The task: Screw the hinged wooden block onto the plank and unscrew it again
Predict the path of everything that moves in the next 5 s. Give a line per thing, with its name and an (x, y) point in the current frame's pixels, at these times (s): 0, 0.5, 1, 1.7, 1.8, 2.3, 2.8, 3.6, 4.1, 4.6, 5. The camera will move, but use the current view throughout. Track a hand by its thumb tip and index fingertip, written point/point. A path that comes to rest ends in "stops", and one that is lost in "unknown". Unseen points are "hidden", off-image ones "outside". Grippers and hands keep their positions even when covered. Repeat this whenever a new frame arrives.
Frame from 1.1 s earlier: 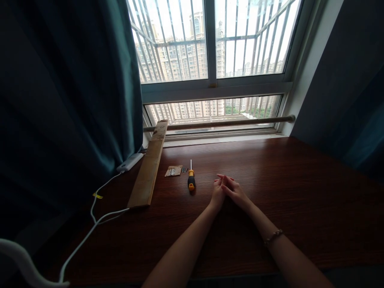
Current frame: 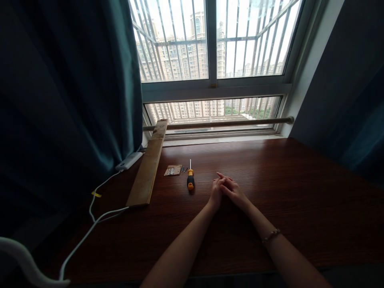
yellow and black screwdriver: (191, 177) (191, 177) (191, 177) (191, 177) (191, 177) (190, 174) (194, 172) (252, 164) (281, 171) stops
left hand: (225, 179)/(231, 181) (224, 176)/(229, 180) (225, 177)/(231, 181) (226, 176)/(232, 181) (227, 176)/(233, 179) (191, 172)/(185, 173) (195, 172)/(195, 177) (229, 183)/(231, 182) (227, 181)/(226, 185) (224, 179)/(223, 183) (224, 179)/(223, 184)
right hand: (221, 187)/(217, 173) (221, 187)/(218, 172) (220, 188)/(219, 171) (220, 188)/(220, 170) (221, 187)/(220, 170) (223, 185)/(227, 169) (223, 184)/(225, 172) (248, 166)/(248, 166) (280, 174)/(282, 174) (281, 175)/(282, 175) (280, 177)/(282, 175)

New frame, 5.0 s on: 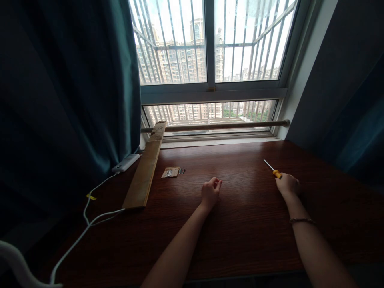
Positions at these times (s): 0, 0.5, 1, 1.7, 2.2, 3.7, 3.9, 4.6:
bunch of dark screws: (182, 171) (182, 171) (182, 171) (182, 171) (183, 171) (219, 171) (221, 171) (239, 167)
left hand: (221, 180)/(221, 186) (222, 181)/(220, 186) (221, 181)/(220, 185) (193, 175)/(189, 173) (185, 172)/(181, 174) (220, 171)/(219, 177) (221, 174)/(220, 179) (214, 169)/(218, 173)
right hand: (277, 178)/(279, 177) (274, 178)/(279, 175) (270, 170)/(276, 166) (223, 178)/(221, 177) (222, 178)/(219, 178) (221, 176)/(219, 173) (221, 176)/(219, 173) (237, 168)/(239, 169)

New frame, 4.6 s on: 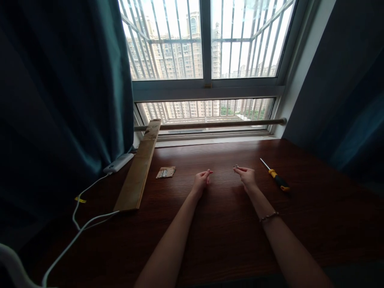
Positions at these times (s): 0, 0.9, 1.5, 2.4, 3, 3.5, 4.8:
bunch of dark screws: (236, 167) hidden hidden (263, 177) stops
single dark screw: hidden hidden hidden (199, 166) (223, 175) hidden hidden
left hand: (210, 169)/(214, 173) (176, 171)/(175, 172) (176, 171)/(175, 172) (199, 167)/(199, 168) (225, 176)/(226, 177) (229, 181)/(228, 182) (117, 185)/(117, 189)
right hand: (234, 168)/(236, 168) (264, 174)/(266, 174) (264, 174)/(266, 175) (230, 173)/(230, 173) (225, 175)/(222, 174) (259, 174)/(260, 175) (137, 204)/(146, 192)

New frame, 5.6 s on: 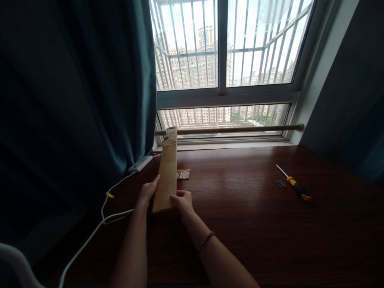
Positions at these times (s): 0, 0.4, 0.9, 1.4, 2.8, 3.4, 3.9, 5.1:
long wooden plank: (168, 170) (180, 168) (242, 172) (254, 172) (247, 163) stops
small wooden block: (184, 174) (184, 174) (184, 174) (184, 174) (191, 171) (219, 154) (226, 153) (222, 155)
small metal hinge: (181, 175) (181, 175) (181, 175) (181, 175) (188, 172) (220, 155) (227, 154) (243, 152)
right hand: (170, 196)/(173, 194) (189, 191)/(191, 189) (257, 208)/(252, 202) (265, 205)/(260, 201) (269, 173)/(267, 172) (225, 153)/(225, 153) (232, 155)/(231, 153) (242, 151)/(244, 149)

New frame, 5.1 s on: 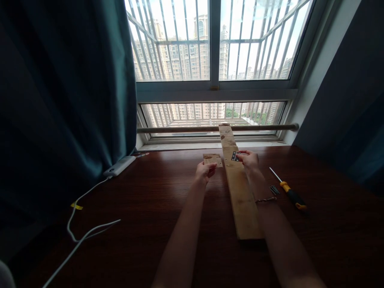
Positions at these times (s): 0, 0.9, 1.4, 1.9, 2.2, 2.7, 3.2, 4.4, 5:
small metal hinge: (236, 156) (227, 163) stops
left hand: (217, 164)/(212, 162) (219, 169)/(217, 163) (226, 166)/(223, 163) (225, 167)/(223, 165) (224, 166)/(222, 165) (225, 167)/(223, 164) (225, 167)/(222, 163) (224, 166)/(222, 165) (225, 166)/(222, 166)
right hand: (235, 155)/(237, 153) (226, 161)/(228, 159) (226, 160)/(229, 159) (228, 161)/(229, 159) (228, 161)/(229, 159) (227, 161)/(228, 160) (227, 160)/(228, 160) (227, 161)/(229, 161) (272, 164)/(272, 163)

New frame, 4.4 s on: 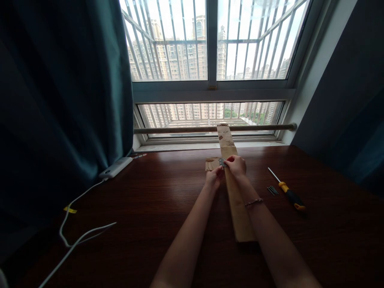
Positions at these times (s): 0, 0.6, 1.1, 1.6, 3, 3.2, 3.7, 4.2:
right hand: (225, 161)/(227, 162) (270, 164)/(270, 163) (264, 175)/(268, 176) (272, 181)/(270, 178) (223, 159)/(220, 158) stops

